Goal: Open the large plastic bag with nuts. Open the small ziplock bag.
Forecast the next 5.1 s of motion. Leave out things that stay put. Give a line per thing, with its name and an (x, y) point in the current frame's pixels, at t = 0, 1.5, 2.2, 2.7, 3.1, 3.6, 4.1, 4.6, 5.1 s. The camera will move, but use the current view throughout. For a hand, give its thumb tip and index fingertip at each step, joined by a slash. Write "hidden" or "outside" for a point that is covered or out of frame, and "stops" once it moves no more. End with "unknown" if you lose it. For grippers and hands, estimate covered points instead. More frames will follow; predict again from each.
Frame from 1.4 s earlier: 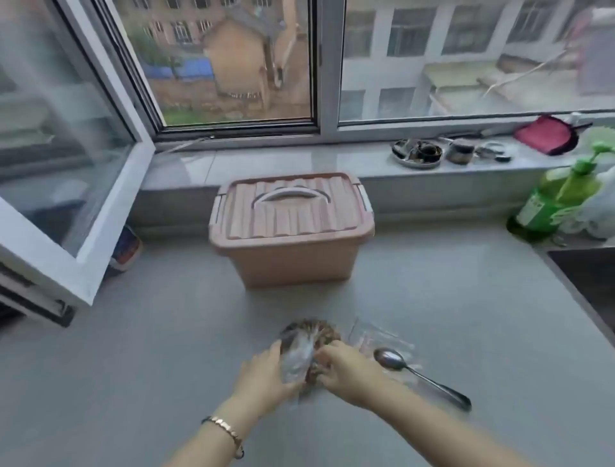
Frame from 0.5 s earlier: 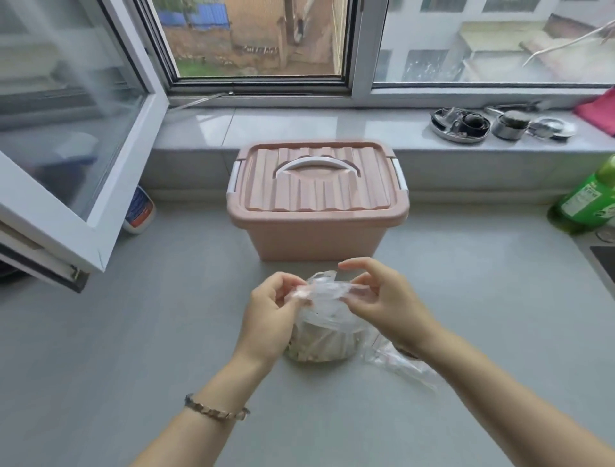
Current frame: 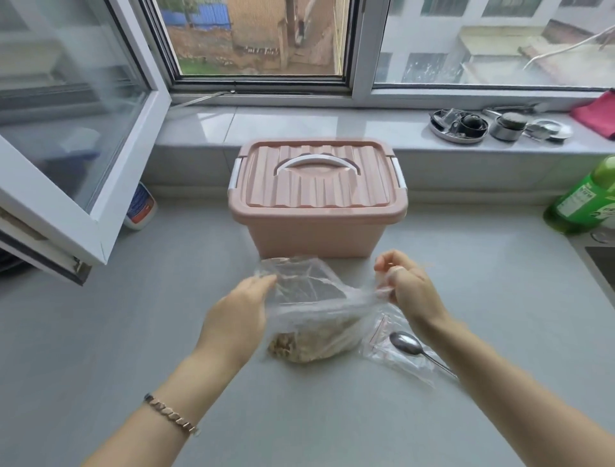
large clear plastic bag of nuts: (317, 316) (317, 326) (328, 347) (322, 335) (324, 327) (327, 323) stops
small clear ziplock bag: (397, 354) (397, 354) (397, 354) (397, 354) (397, 354) (397, 346) (410, 351) (359, 333) (361, 329)
left hand: (254, 294)/(279, 273) (268, 336)/(285, 314) (320, 352)/(321, 318) (301, 374)/(291, 324) (296, 346)/(286, 306) (299, 349)/(309, 335) (359, 337)/(362, 345) (353, 334)/(358, 344) (367, 344)/(377, 343)
right hand: (383, 278)/(375, 271) (352, 332)/(336, 337) (342, 364)/(314, 348) (337, 349)/(336, 307) (388, 336)/(387, 317) (406, 371)/(399, 353) (406, 347)/(406, 348) (369, 368)/(372, 373) (363, 340)/(356, 337)

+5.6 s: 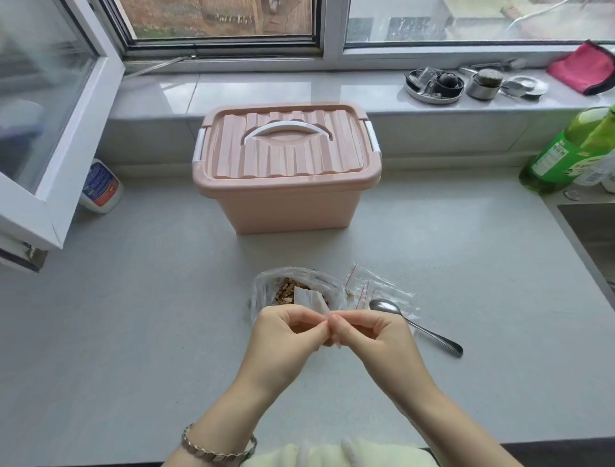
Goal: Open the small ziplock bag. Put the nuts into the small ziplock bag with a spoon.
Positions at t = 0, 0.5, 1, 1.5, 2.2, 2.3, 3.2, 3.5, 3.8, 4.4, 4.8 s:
metal spoon: (416, 325) (416, 325) (416, 325) (416, 325) (416, 325) (416, 325) (417, 308) (378, 283) (360, 299) (339, 310) (354, 299)
small clear ziplock bag: (316, 306) (328, 323) (327, 319) (321, 330) (328, 338) (327, 339) (308, 336) (286, 335) (269, 339) (260, 342) (274, 324)
left hand: (335, 322)/(343, 331) (333, 331)/(332, 341) (306, 326)/(302, 338) (355, 362)/(336, 282) (360, 354)/(341, 303) (358, 359)/(342, 308) (334, 362)/(318, 308) (310, 353)/(292, 308) (293, 356)/(268, 306) (285, 356)/(262, 315) (299, 335)/(279, 298)
right hand: (326, 318)/(318, 324) (329, 324)/(321, 336) (335, 317)/(333, 332) (332, 328)/(329, 340) (342, 319)/(346, 325) (340, 324)/(348, 328) (445, 342)/(445, 342) (410, 296)/(407, 298) (366, 288)/(362, 301) (357, 304)/(350, 307) (379, 287)/(368, 295)

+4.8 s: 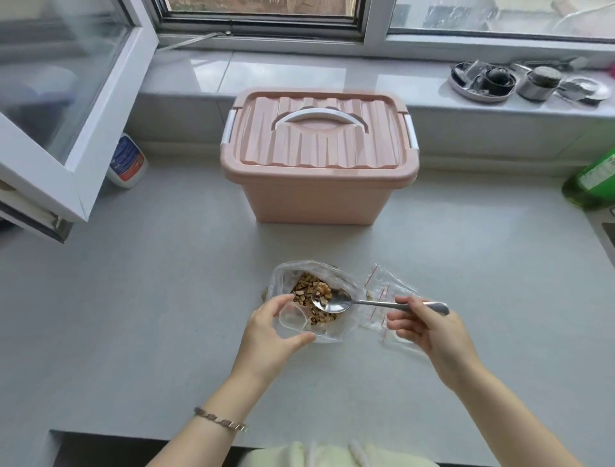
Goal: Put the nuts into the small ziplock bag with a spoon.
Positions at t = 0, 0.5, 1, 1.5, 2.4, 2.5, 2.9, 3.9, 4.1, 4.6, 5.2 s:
metal spoon: (377, 303) (362, 294) (354, 293) (353, 305) (376, 296) (378, 291) (348, 300) (360, 309) (354, 311) (349, 323) (367, 307)
small clear ziplock bag: (292, 320) (308, 309) (274, 321) (279, 326) (292, 315) (299, 310) (315, 314) (280, 331) (278, 334) (276, 340) (293, 333)
left hand: (316, 334)/(299, 294) (332, 323)/(312, 282) (304, 335)/(280, 294) (303, 343)/(283, 303) (314, 329)/(296, 288) (320, 324)/(303, 282) (337, 329)/(320, 284) (300, 346)/(282, 304) (300, 351)/(276, 304) (297, 354)/(272, 312) (314, 342)/(294, 306)
right hand: (406, 294)/(393, 301) (370, 290)/(365, 299) (363, 298)/(351, 296) (373, 304)/(359, 306) (414, 273)/(392, 292) (417, 260)/(394, 282) (353, 269)/(357, 302) (374, 297)/(366, 315) (366, 302)/(358, 316) (370, 308)/(354, 320) (405, 281)/(384, 301)

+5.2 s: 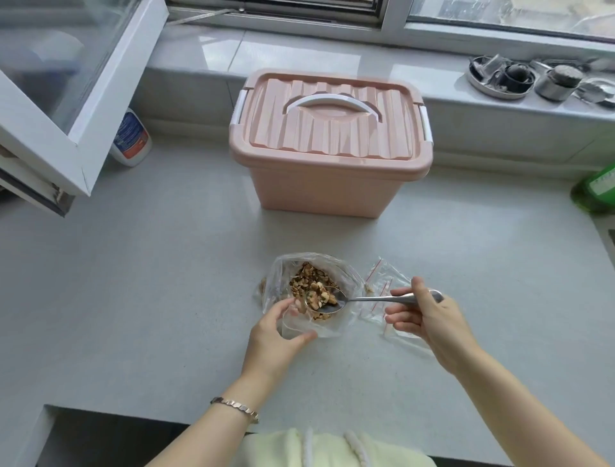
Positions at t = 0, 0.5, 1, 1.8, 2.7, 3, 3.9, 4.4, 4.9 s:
metal spoon: (373, 299) (361, 304) (367, 293) (353, 313) (346, 304) (358, 300) (364, 310) (354, 309) (338, 309)
small clear ziplock bag: (295, 322) (307, 317) (302, 322) (287, 329) (295, 330) (290, 328) (291, 326) (291, 326) (278, 326)
left hand: (316, 332)/(296, 295) (323, 329)/(300, 293) (320, 334)/(304, 297) (307, 339)/(289, 306) (314, 340)/(298, 305) (311, 339)/(296, 309) (311, 334)/(292, 304) (312, 336)/(297, 307) (300, 333)/(282, 306)
right hand: (412, 275)/(390, 295) (381, 285)/(366, 299) (392, 287)/(375, 298) (381, 304)/(363, 314) (360, 289)/(348, 305) (377, 287)/(365, 300) (402, 294)/(381, 308) (376, 302)/(360, 310) (359, 294)/(344, 306)

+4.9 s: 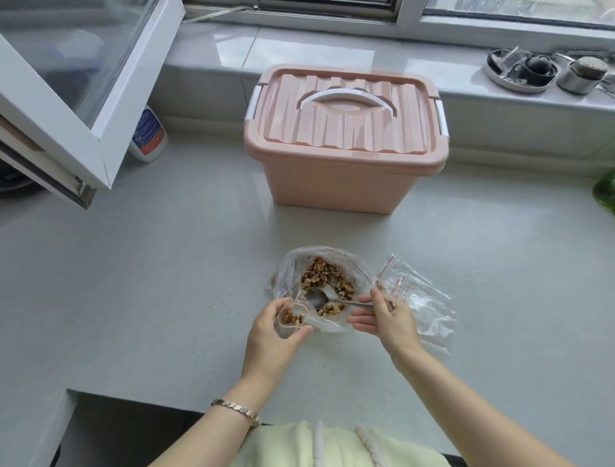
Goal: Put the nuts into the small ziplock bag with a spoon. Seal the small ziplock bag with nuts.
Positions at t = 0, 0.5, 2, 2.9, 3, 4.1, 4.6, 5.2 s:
metal spoon: (350, 303) (361, 302) (379, 297) (368, 315) stops
small clear ziplock bag: (290, 319) (292, 317) (250, 278) stops
small clear ziplock bag: (427, 312) (427, 312) (427, 312) (428, 310) (428, 310) (366, 322) (360, 326) (371, 351)
left hand: (311, 327)/(294, 299) (312, 324)/(295, 296) (264, 260)/(255, 246) (316, 301)/(325, 291) (322, 307)/(332, 300) (356, 314)/(369, 324) (361, 320)/(366, 333) (368, 334)/(369, 348)
right hand: (371, 289)/(356, 301) (396, 293)/(377, 306) (405, 293)/(389, 304) (404, 354)/(414, 330) (412, 366)/(418, 341) (379, 325)/(366, 312) (348, 344)/(346, 323) (363, 342)/(352, 346)

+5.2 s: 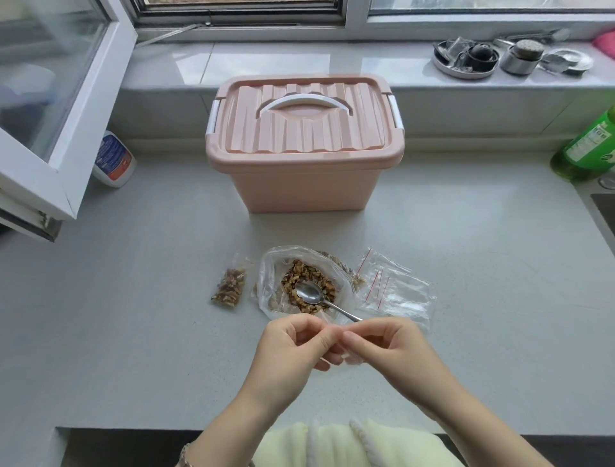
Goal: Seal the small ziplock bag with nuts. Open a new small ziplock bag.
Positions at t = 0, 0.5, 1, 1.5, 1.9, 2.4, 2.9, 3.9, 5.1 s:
small clear ziplock bag: (341, 342) (339, 341) (335, 323) (327, 333) (323, 330) (353, 381) (379, 366) (327, 345) (314, 352)
left hand: (341, 326)/(343, 340) (337, 335)/(334, 349) (339, 328)/(336, 296) (361, 366)/(341, 287) (339, 329)/(334, 298) (313, 361)/(313, 341) (344, 366)/(337, 328) (347, 352)/(331, 300) (333, 357)/(326, 316)
right hand: (336, 336)/(325, 341) (334, 337)/(333, 349) (354, 327)/(355, 327) (341, 333)/(345, 335) (332, 331)/(324, 330) (361, 362)/(376, 347) (374, 366)/(382, 368) (324, 344)/(332, 353) (306, 369)/(306, 328)

